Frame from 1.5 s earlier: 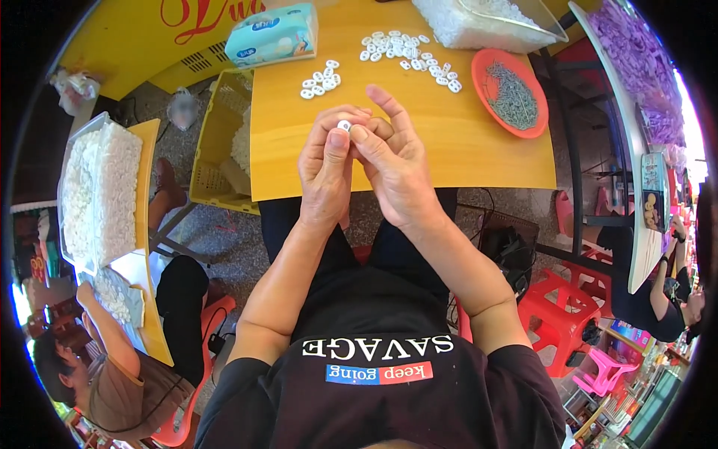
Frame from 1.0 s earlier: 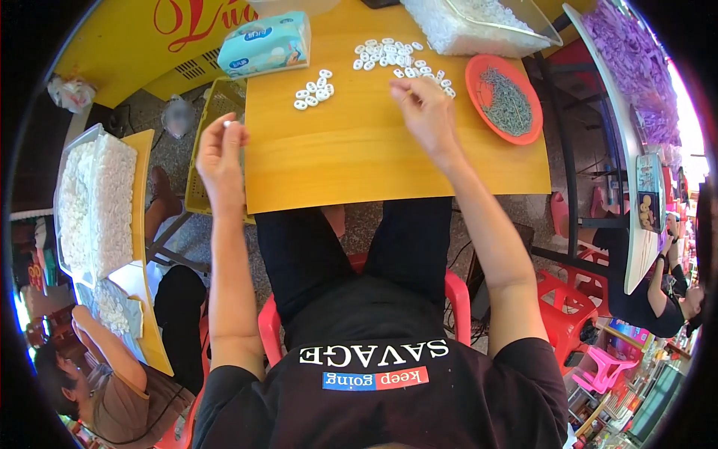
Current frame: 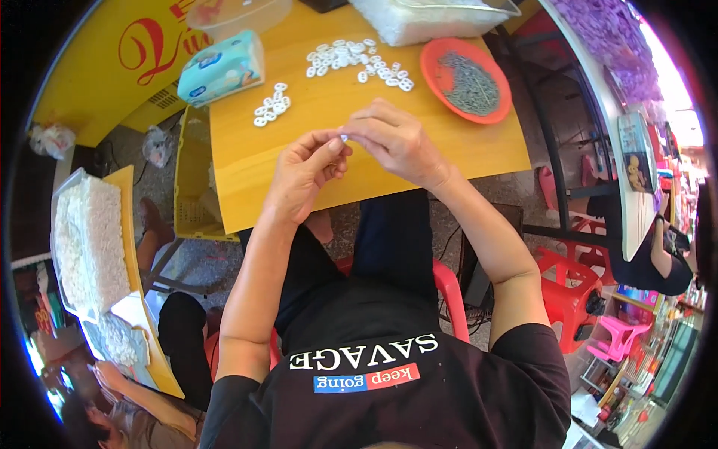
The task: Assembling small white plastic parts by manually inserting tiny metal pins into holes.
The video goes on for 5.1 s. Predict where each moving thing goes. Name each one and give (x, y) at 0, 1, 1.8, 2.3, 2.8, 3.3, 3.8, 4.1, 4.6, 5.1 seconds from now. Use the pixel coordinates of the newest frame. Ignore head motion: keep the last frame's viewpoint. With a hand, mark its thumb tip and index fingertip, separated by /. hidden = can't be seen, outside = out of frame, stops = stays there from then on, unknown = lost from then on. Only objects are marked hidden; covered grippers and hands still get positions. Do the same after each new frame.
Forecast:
white oval plastic part with holes: (343, 138) (349, 140) (358, 136) (353, 143) (349, 146) (345, 138) (348, 145) (350, 145) (343, 141) (333, 138)
tiny metal pin: hidden hidden (398, 88) (361, 140) (357, 146) hidden hidden hidden (349, 137) (338, 133)
white oval plastic part with holes: (362, 76) (362, 76) (362, 76) (362, 76) (362, 76) (362, 76) (362, 76) (362, 76) (368, 75) (349, 100)
left hand: (335, 140)/(341, 138) (348, 144)/(346, 136) (353, 137)/(355, 136) (347, 147)/(351, 147) (347, 153)/(349, 152) (344, 140)/(348, 141) (344, 148)/(345, 151) (348, 147)/(349, 151) (339, 141)/(341, 144) (328, 138)/(333, 141)
right hand: (359, 135)/(348, 128) (446, 80)/(447, 77) (410, 94)/(402, 87) (369, 132)/(361, 131) (362, 140)/(358, 138) (355, 133)/(355, 133) (359, 142)/(365, 139) (356, 145)/(360, 146) (378, 73)/(370, 67) (357, 101)/(353, 93)

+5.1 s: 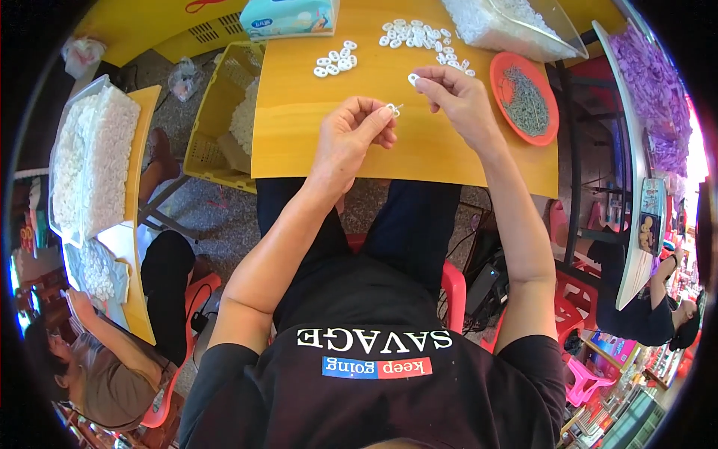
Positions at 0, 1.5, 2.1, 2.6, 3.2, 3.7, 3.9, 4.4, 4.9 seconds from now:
white oval plastic part with holes: (393, 110) (391, 109) (347, 105) hidden hidden hidden hidden hidden hidden
white oval plastic part with holes: (414, 80) (397, 100) (351, 102) hidden hidden hidden hidden hidden hidden
white oval plastic part with holes: hidden hidden hidden hidden hidden (397, 92) (400, 97) (414, 108) (429, 120)
left hand: (389, 108)/(391, 113) (384, 112)/(390, 101) (343, 106)/(364, 101) (228, 98)/(215, 87) (313, 98)/(310, 78) (392, 104)/(389, 90) (397, 106)/(394, 96) (404, 117)/(403, 105) (425, 125)/(424, 119)
right hand: (422, 82)/(418, 74) (409, 108)/(409, 85) (365, 109)/(374, 71) (464, 64)/(460, 55) (422, 72)/(425, 72) (406, 90)/(400, 94) (411, 98)/(402, 101) (420, 108)/(411, 96) (444, 121)/(445, 104)

